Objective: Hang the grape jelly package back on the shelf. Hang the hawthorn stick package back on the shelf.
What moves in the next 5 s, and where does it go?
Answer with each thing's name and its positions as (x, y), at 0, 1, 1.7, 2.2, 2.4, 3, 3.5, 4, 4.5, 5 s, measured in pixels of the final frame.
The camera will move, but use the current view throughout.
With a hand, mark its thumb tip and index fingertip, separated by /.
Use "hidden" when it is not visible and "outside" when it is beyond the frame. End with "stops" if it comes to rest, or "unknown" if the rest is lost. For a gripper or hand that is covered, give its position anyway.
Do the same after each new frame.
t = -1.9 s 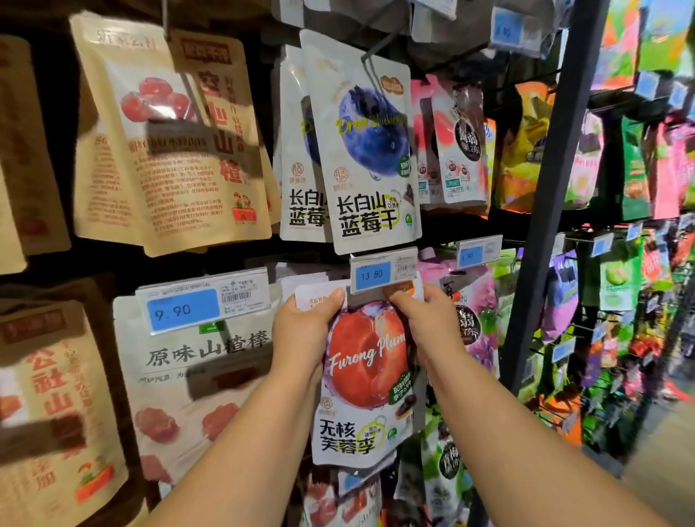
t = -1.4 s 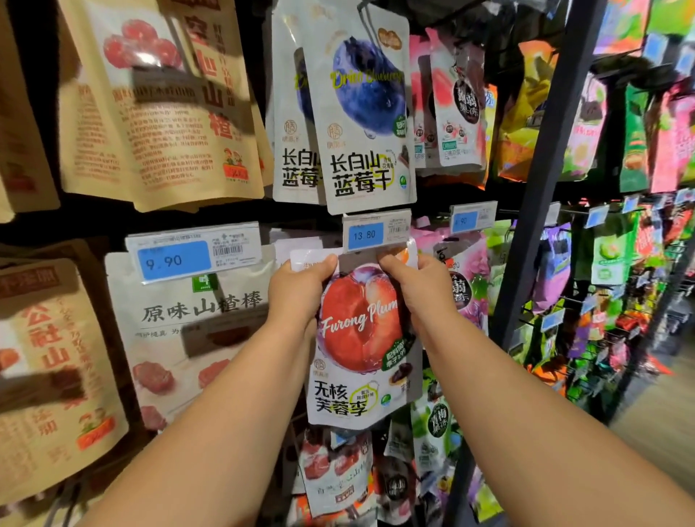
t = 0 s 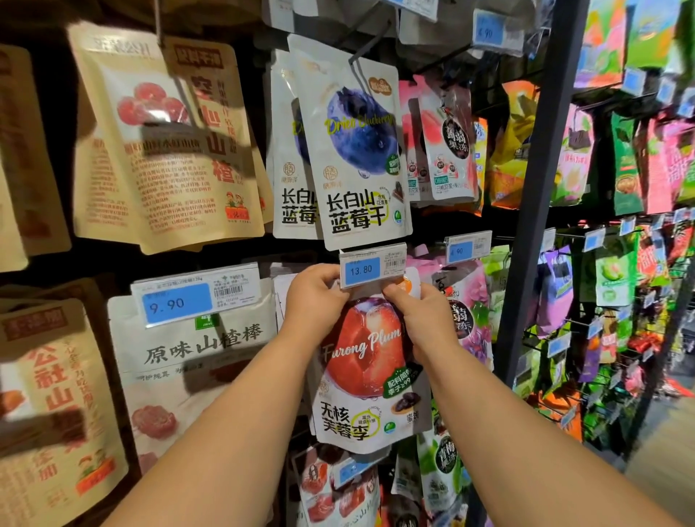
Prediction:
white Furong plum pouch: (367, 361) (367, 358) (366, 360) (358, 364) (352, 360) (328, 342) (348, 334) stops
left hand: (354, 280)/(358, 267) (362, 277)/(358, 264) (360, 278)/(358, 269) (336, 292)/(329, 267) (331, 317)/(312, 283) (321, 328)/(304, 287) (361, 383)/(330, 340) outside outside outside
right hand: (384, 287)/(388, 292) (386, 284)/(390, 290) (383, 290)/(390, 293) (372, 313)/(389, 309) (362, 323)/(410, 305) (337, 362)/(363, 321) (383, 391)/(406, 342) outside outside outside

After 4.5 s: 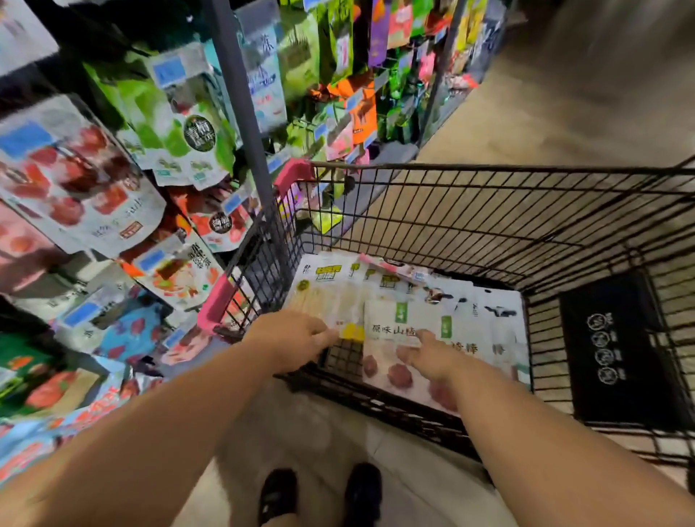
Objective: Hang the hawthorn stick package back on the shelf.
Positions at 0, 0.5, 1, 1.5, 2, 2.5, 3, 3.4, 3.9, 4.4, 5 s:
hawthorn stick pouch: (410, 353) (409, 389) (396, 382) (373, 327) (322, 252) (106, 169) outside outside outside outside outside
left hand: (341, 327)/(330, 333) (324, 370)/(303, 387) (327, 369)/(307, 377) (338, 355)/(319, 353) (321, 281)/(288, 286) outside outside unknown
right hand: (397, 348)/(420, 328) (405, 376)/(429, 361) (399, 377)/(411, 376) (389, 318)/(383, 318) (347, 228)/(328, 231) (62, 182)/(66, 141) outside outside outside outside outside

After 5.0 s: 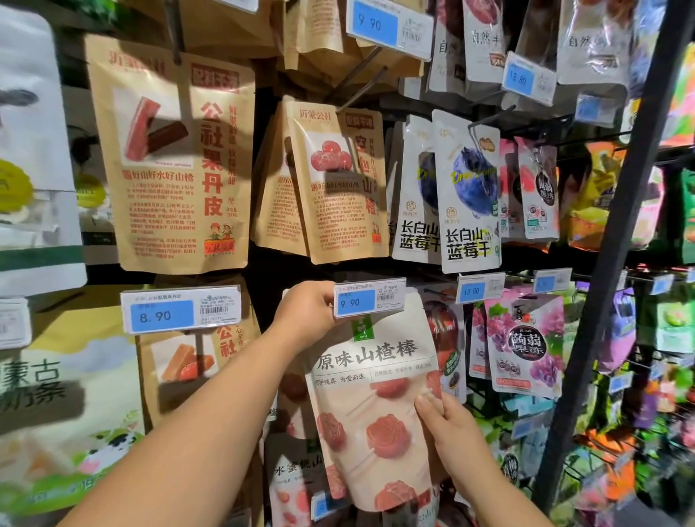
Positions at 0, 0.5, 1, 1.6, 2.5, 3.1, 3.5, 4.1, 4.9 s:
hawthorn stick pouch: (375, 400) (379, 396) (381, 397) (385, 404) (356, 397) (354, 393) (352, 395) (355, 382) (358, 383)
left hand: (363, 309)/(361, 305) (361, 305)/(359, 303) (364, 306)/(367, 301) (339, 333)/(315, 308) (335, 311)/(336, 319) (338, 301)/(333, 301) (330, 307)/(327, 303) (365, 311)/(366, 299) (351, 313)/(361, 298)
right hand: (415, 400)/(421, 412) (423, 396)/(423, 408) (427, 400)/(422, 406) (425, 399)/(419, 396) (393, 315)/(391, 317) (389, 311)/(391, 306) (386, 313)/(387, 301) stops

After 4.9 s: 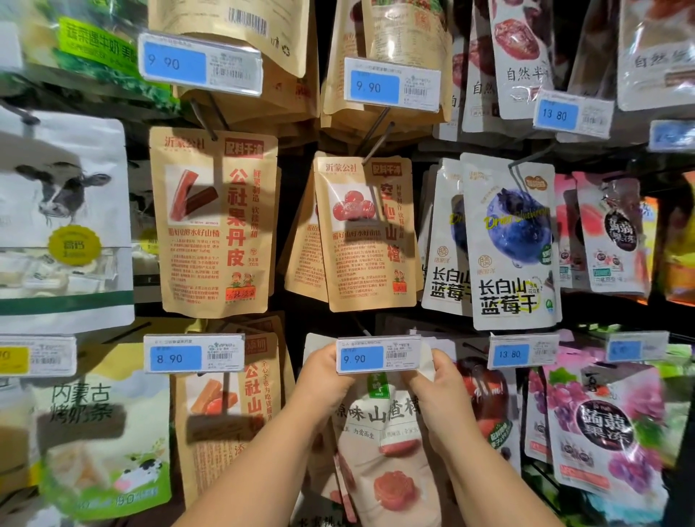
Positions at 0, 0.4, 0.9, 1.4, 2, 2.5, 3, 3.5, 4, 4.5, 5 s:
hawthorn stick pouch: (388, 440) (388, 442) (389, 440) (380, 451) (374, 450) (365, 423) stops
left hand: (366, 366)/(374, 352) (366, 366)/(372, 352) (363, 363)/(371, 351) (361, 367)/(356, 358) (338, 366)/(336, 355) (326, 367)/(307, 336) (420, 501)/(390, 469) outside unknown
right hand: (403, 373)/(402, 355) (401, 373)/(402, 357) (404, 365)/(407, 352) (399, 367)/(407, 355) (391, 402)/(400, 392) (387, 394)/(400, 394) outside/(481, 526) outside unknown

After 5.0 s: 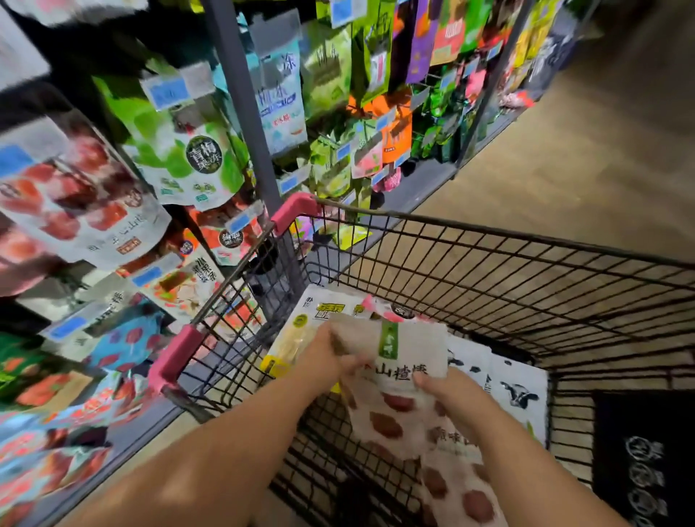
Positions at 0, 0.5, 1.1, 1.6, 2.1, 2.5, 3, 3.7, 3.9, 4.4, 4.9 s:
hawthorn stick pouch: (391, 386) (313, 313) outside outside outside outside outside outside outside outside outside
left hand: (372, 356)/(347, 324) (260, 249)/(248, 227) outside unknown
right hand: (409, 374)/(410, 371) (334, 274)/(337, 270) outside outside outside outside outside outside outside outside outside

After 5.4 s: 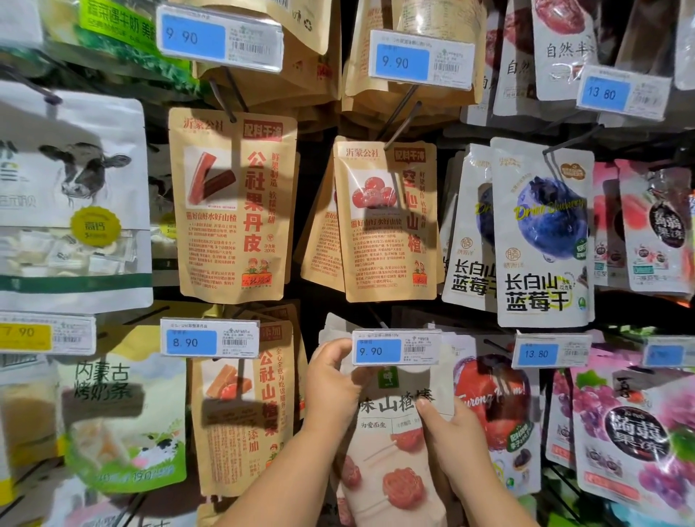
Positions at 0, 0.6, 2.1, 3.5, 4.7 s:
left hand: (386, 355)/(373, 342) (362, 366)/(343, 330) outside unknown
right hand: (419, 401)/(417, 396) (403, 412)/(408, 402) outside unknown

